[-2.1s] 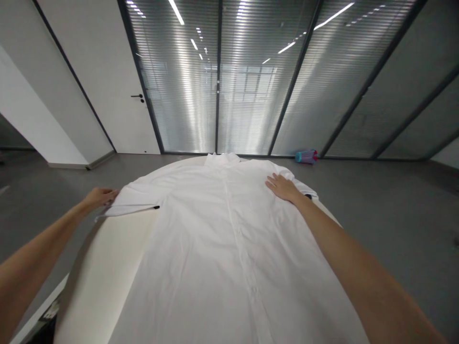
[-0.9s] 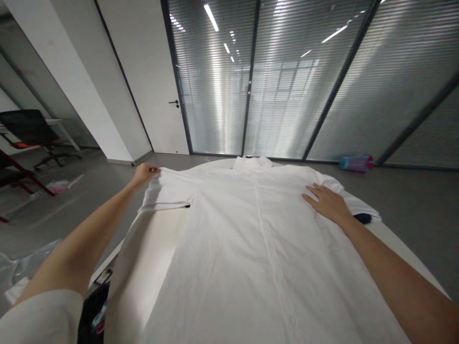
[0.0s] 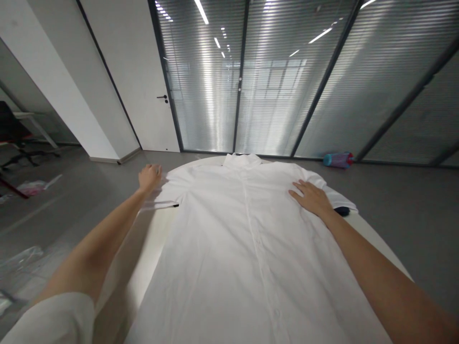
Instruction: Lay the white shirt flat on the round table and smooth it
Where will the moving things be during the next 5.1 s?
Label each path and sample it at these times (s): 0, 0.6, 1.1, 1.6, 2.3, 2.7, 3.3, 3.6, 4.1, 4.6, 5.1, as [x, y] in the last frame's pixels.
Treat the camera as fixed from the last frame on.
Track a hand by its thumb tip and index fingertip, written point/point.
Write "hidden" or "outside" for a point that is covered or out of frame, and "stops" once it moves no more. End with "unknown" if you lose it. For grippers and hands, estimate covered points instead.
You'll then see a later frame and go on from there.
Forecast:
white button-up shirt: [252, 234] [252, 240] [248, 237] [249, 239] [237, 231] stops
left hand: [163, 170]/[161, 168] [179, 175]/[175, 170] [216, 188]/[212, 178] [216, 187]/[212, 177] [208, 181]/[204, 172] [208, 178]/[205, 172] [218, 186]/[216, 178] stops
right hand: [290, 191]/[293, 183] [332, 197]/[330, 191] [345, 207]/[341, 196] [347, 204]/[339, 201] [278, 183]/[287, 177] [279, 179]/[284, 174] [295, 179]/[302, 176] [287, 180]/[291, 174] [315, 179]/[323, 179] [282, 182]/[287, 177] [279, 179]/[282, 172]

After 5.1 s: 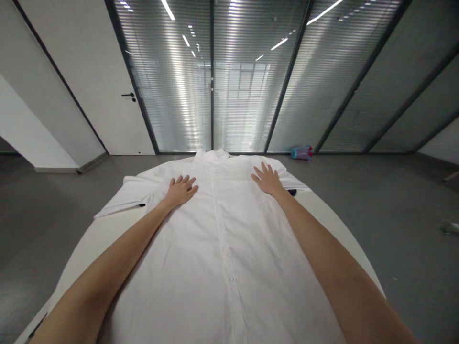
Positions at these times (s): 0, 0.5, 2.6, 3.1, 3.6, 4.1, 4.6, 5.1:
white button-up shirt: [220, 227] [222, 229] [221, 252] [223, 262] [223, 273] [223, 269] [223, 273] [223, 250]
left hand: [197, 186]/[195, 178] [210, 201]/[211, 190] unknown
right hand: [254, 174]/[257, 167] [258, 194]/[256, 186] [393, 343]/outside outside outside outside outside outside

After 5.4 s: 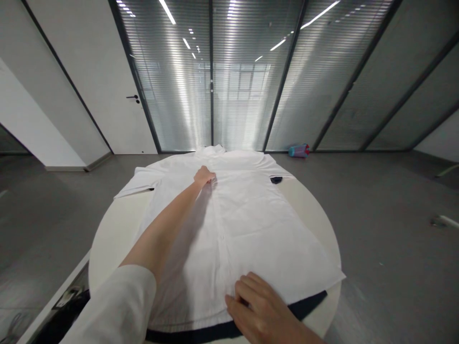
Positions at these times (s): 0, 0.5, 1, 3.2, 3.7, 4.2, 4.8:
left hand: [214, 176]/[210, 176] [212, 175]/[211, 177] [213, 174]/[211, 176] [227, 169]/[220, 163] [246, 180]/[244, 171] [229, 206]/[236, 198] [200, 213]/[205, 200]

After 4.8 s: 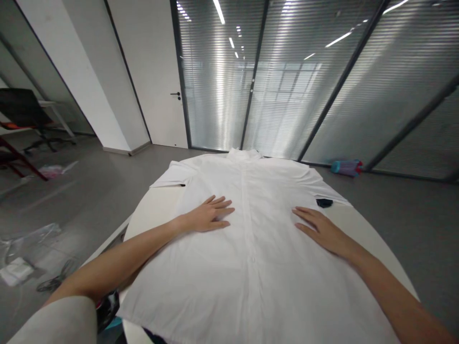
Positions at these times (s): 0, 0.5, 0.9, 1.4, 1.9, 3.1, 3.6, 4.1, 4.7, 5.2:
left hand: [230, 224]/[236, 209] [187, 182]/[193, 178] [184, 186]/[186, 181] [187, 184]/[188, 182] [189, 184]/[187, 182] [188, 185]/[185, 183] [188, 185]/[186, 183] [188, 185]/[186, 183] [188, 186]/[187, 184] [198, 184]/[195, 178]
right hand: [297, 221]/[291, 210] [304, 226]/[297, 214] [304, 227]/[295, 214] [305, 229]/[296, 215] [349, 199]/[339, 192] [356, 200]/[348, 197] [344, 202]/[339, 199] [341, 200]/[340, 199] [351, 202]/[344, 198] [338, 189]/[331, 183]

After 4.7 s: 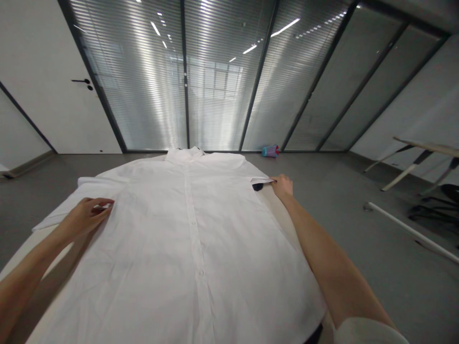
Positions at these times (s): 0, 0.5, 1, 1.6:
white button-up shirt: [193, 225] [195, 224] [196, 230] [196, 240]
left hand: [112, 208]/[112, 204] [123, 203]/[119, 196] [133, 250]/[140, 227] outside/[111, 341]
right hand: [274, 181]/[269, 178] [264, 173]/[259, 168] [268, 183]/[268, 179] [269, 300]/[255, 264]

